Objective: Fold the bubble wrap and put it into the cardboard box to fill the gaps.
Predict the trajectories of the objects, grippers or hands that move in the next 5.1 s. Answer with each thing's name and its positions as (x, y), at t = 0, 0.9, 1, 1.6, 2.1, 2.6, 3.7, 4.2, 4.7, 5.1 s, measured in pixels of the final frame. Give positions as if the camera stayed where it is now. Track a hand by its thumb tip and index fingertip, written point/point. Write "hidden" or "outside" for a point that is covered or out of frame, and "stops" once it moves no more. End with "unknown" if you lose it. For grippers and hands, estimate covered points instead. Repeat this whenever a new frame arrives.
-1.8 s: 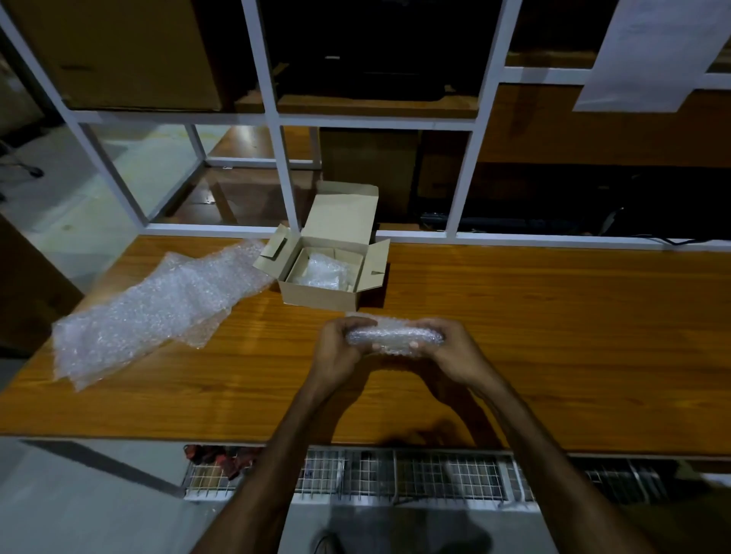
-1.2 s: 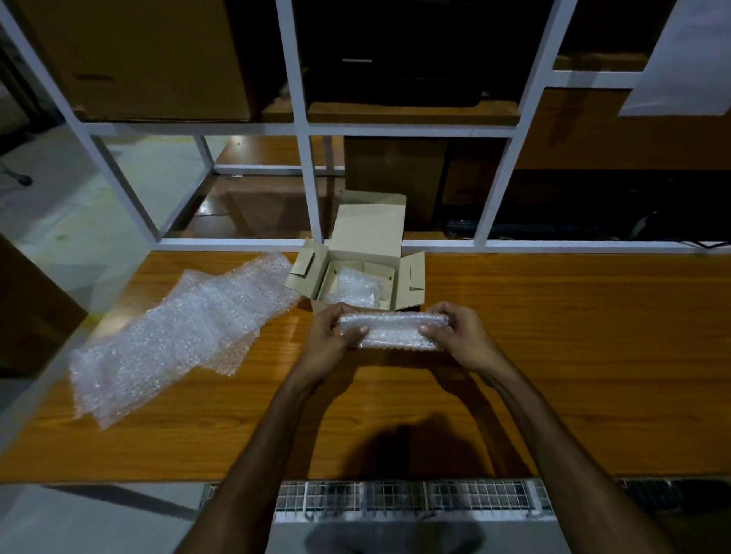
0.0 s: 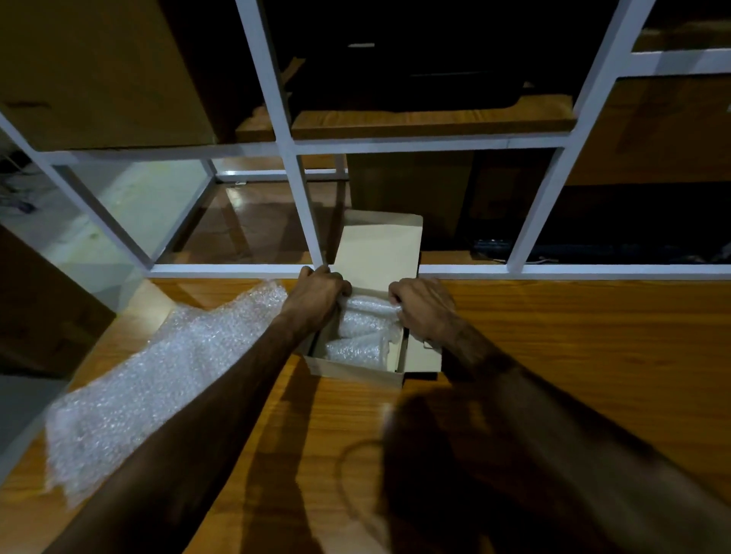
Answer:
left hand: (334, 300)/(345, 292) (352, 312)/(356, 294) (351, 312)/(352, 297) (357, 324)/(348, 306) (365, 329)/(346, 314) (360, 338)/(344, 311) (214, 418)/(217, 405) (174, 423)/(173, 403) (175, 404)/(177, 401) (128, 373)/(146, 357)
right hand: (407, 309)/(397, 308) (385, 316)/(385, 308) (389, 315)/(390, 307) (393, 323)/(389, 312) (379, 329)/(387, 318) (372, 349)/(386, 319) (299, 399)/(291, 400) (224, 382)/(212, 369) (201, 378)/(201, 376) (167, 336)/(168, 335)

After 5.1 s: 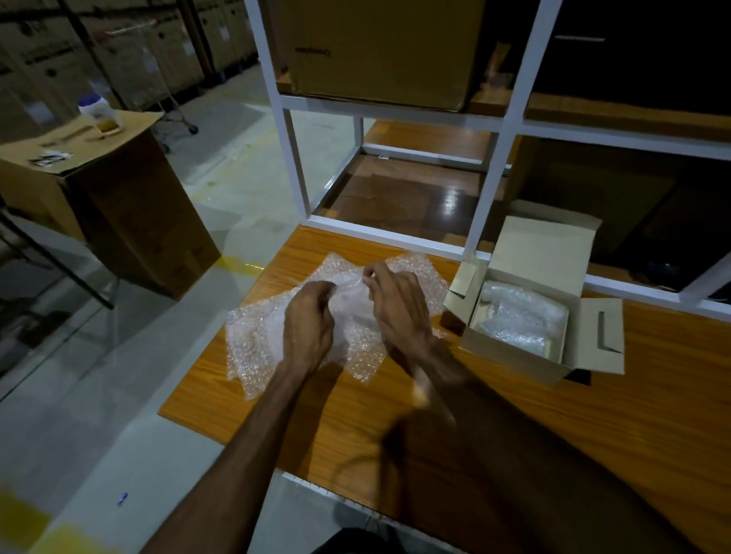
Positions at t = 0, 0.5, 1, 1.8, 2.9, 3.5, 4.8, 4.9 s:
clear bubble wrap sheet: (347, 306) (393, 321) (528, 418) (554, 485) (543, 475) (598, 502) (645, 494) (635, 489)
left hand: (320, 300)/(335, 290) (322, 305)/(350, 294) (372, 416)/(395, 399) (538, 480)/(524, 446) (391, 457)/(378, 454) (491, 445)/(498, 453) (607, 477)/(587, 456) (601, 480)/(573, 444)
right hand: (368, 276)/(366, 276) (462, 325)/(463, 322) (639, 467)/(622, 429) (568, 481)/(556, 439) (687, 527)/(692, 504) (685, 521)/outside (717, 523)/(704, 512) (658, 500)/(645, 468)

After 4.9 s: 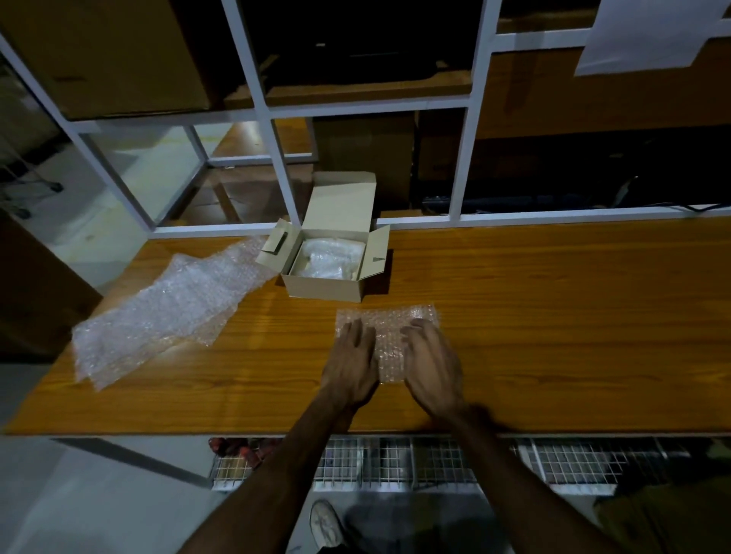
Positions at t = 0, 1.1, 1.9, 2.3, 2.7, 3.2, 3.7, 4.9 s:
clear bubble wrap sheet: (388, 342) (389, 345) (394, 346) (424, 327) (428, 338) (419, 340) (427, 343) (404, 322)
left hand: (379, 348)/(371, 336) (346, 358)/(337, 375) (348, 349)/(346, 356) (437, 330)/(429, 337) (423, 351)/(430, 342) (428, 357)/(404, 316) (408, 362)/(397, 356) (391, 344)/(392, 305)
right hand: (410, 346)/(402, 329) (441, 353)/(449, 343) (443, 354)/(450, 356) (441, 351)/(451, 356) (465, 344)/(458, 353) (439, 353)/(431, 322) (449, 338)/(450, 344) (420, 331)/(416, 299)

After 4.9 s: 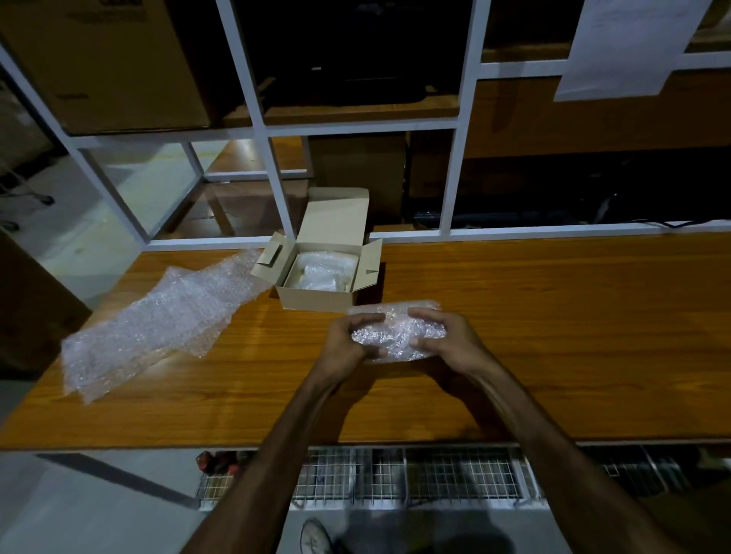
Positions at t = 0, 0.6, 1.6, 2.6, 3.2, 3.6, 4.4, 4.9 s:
clear bubble wrap sheet: (396, 332) (360, 320) (316, 285) stops
left hand: (384, 353)/(385, 316) (336, 322)/(328, 315) (281, 289)/(290, 284) (301, 282)/(310, 282) (309, 286)/(304, 280) (307, 286)/(306, 281) (302, 286)/(300, 278) (307, 289)/(298, 296)
right hand: (412, 341)/(408, 310) (387, 318)/(387, 311) (341, 283)/(332, 282) (327, 285)/(331, 282) (329, 283)/(333, 280) (328, 284)/(335, 283) (339, 283)/(339, 279) (341, 293)/(337, 300)

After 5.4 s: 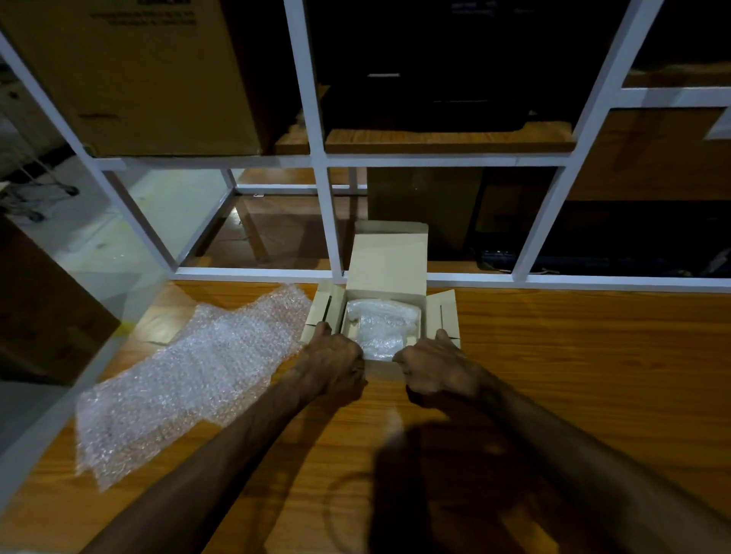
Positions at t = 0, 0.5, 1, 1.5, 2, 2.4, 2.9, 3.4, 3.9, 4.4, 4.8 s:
left hand: (365, 370)/(351, 370) (361, 384)/(341, 377) (358, 372)/(347, 371) (358, 370)/(353, 372) (305, 411)/(296, 397) (216, 442)/(215, 431) (162, 421)/(165, 425) (142, 405)/(151, 407) (137, 393)/(139, 407) (152, 432)/(137, 420) (131, 428)/(168, 410)
right hand: (410, 374)/(408, 375) (421, 384)/(408, 373) (416, 376)/(411, 374) (419, 373)/(412, 375) (400, 401)/(392, 376) (340, 452)/(330, 439) (290, 459)/(287, 433) (276, 451)/(276, 425) (207, 431)/(205, 370) (228, 411)/(233, 361) (289, 412)/(300, 354)

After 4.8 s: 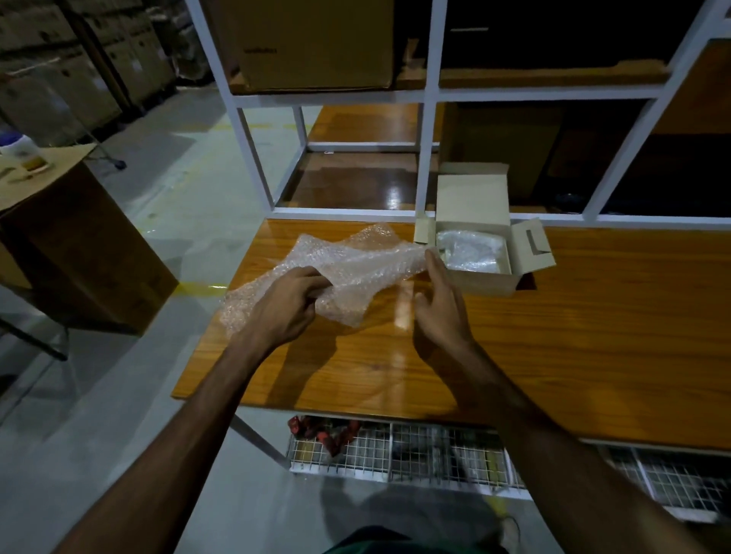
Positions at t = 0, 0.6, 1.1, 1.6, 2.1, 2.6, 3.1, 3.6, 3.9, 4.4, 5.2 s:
clear bubble wrap sheet: (340, 274) (405, 300) (445, 295) (510, 330) (570, 322) (544, 355) (545, 360) (538, 356) (541, 357) (537, 358) (546, 359)
left hand: (308, 293)/(327, 288) (363, 306)/(382, 311) (397, 333)/(415, 330) (505, 376)/(514, 375) (416, 356)/(438, 343) (447, 380)/(435, 341) (458, 392)/(444, 355) (520, 364)/(493, 330) (483, 347)/(449, 315) (458, 344)/(424, 329) (432, 356)/(432, 363)
right hand: (420, 295)/(430, 248) (434, 322)/(430, 267) (509, 310)/(499, 295) (531, 304)/(518, 301) (642, 318)/(643, 310) (663, 370)/(680, 368) (691, 379)/(686, 369) (536, 363)/(539, 332) (585, 355)/(592, 328) (624, 352)/(630, 331) (675, 390)/(680, 373)

